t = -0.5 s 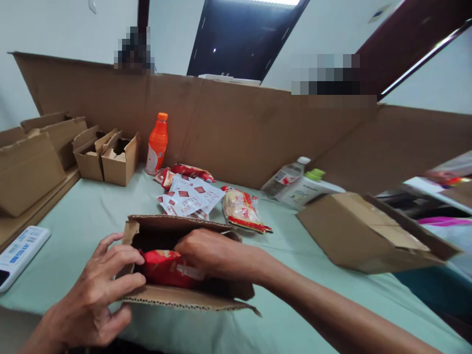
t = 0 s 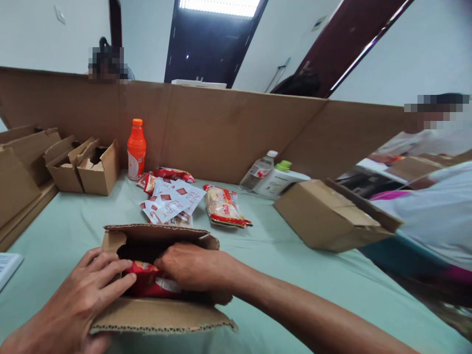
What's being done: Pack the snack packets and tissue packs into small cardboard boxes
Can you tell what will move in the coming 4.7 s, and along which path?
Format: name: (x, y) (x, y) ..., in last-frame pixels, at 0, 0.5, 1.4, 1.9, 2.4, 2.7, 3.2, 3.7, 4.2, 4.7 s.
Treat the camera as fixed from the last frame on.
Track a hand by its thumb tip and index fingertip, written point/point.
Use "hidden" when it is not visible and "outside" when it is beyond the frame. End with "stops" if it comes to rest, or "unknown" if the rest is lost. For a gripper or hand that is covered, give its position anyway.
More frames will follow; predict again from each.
small cardboard box: (161, 280) (160, 277) (159, 271) (157, 271) (156, 271) (155, 269) (156, 271) (158, 271) (159, 274) (157, 269)
red snack packet: (151, 280) (160, 268) stops
white Super Meal pouch: (161, 209) (161, 209) (148, 207) (175, 203) (217, 225) (209, 223) (231, 228) (213, 221) (145, 240) (136, 259)
left hand: (92, 322)/(141, 278) (97, 318)/(140, 282) (113, 308)/(139, 290) (114, 308)/(139, 290) (112, 305)/(137, 287) (109, 301)/(137, 285) (113, 304)/(137, 288) (120, 303)/(136, 293) (114, 314)/(136, 291) (107, 307)/(143, 271)
right hand: (171, 275)/(166, 279) (221, 201)/(211, 198) (165, 209)/(166, 208) (199, 208)/(200, 214) (236, 222)/(233, 224) (214, 229)/(217, 225) (244, 223)/(240, 216) (219, 224)/(207, 228) (157, 246)/(144, 245) (155, 259)/(138, 265)

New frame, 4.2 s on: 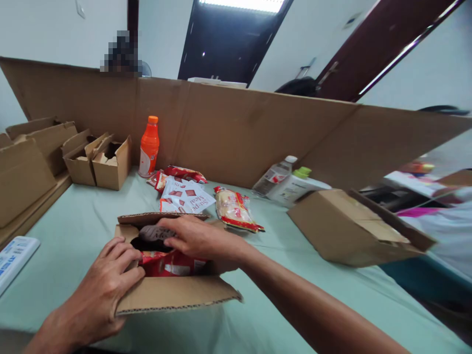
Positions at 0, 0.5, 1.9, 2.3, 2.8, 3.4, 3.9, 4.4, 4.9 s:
white Super Meal pouch: (156, 234) (145, 252) (156, 249) (156, 249) (156, 249) (156, 249) (156, 249) hidden hidden
white Super Meal pouch: (189, 197) (189, 197) (245, 244) (249, 259) (252, 220) (157, 233) (157, 234) (150, 245) (149, 245)
left hand: (127, 300)/(149, 281) (120, 294)/(157, 263) (127, 289)/(155, 263) (123, 290)/(157, 262) (140, 293)/(157, 270) (137, 294)/(156, 270) (137, 299)/(157, 261) (135, 302)/(159, 264) (129, 302)/(159, 262)
right hand: (169, 241)/(156, 238) (166, 253)/(149, 258) (247, 221)/(250, 224) (248, 245)/(245, 252) (255, 228)/(251, 222) (183, 236)/(177, 246) (177, 248)/(175, 253) (163, 239)/(160, 242) (155, 245)/(146, 251)

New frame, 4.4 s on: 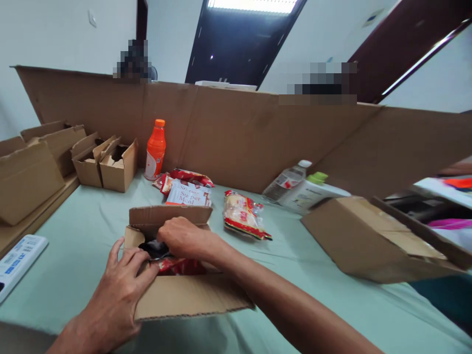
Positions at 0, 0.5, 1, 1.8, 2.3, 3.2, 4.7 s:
small cardboard box: (183, 269) (181, 269) (183, 272) (176, 260) (175, 268) (175, 269) (173, 265)
white Super Meal pouch: (155, 248) (153, 248) (157, 246) (168, 250) (168, 250) hidden hidden
left hand: (139, 305)/(163, 268) (133, 305)/(164, 266) (138, 303)/(162, 269) (130, 282)/(161, 277) (135, 287)/(150, 275) (138, 270)/(135, 240) (134, 263)/(140, 243)
right hand: (168, 243)/(165, 245) (159, 248)/(150, 255) (161, 252)/(148, 240) (211, 251)/(197, 245) (209, 260)/(199, 255) (224, 244)/(207, 247) (195, 250)/(199, 254)

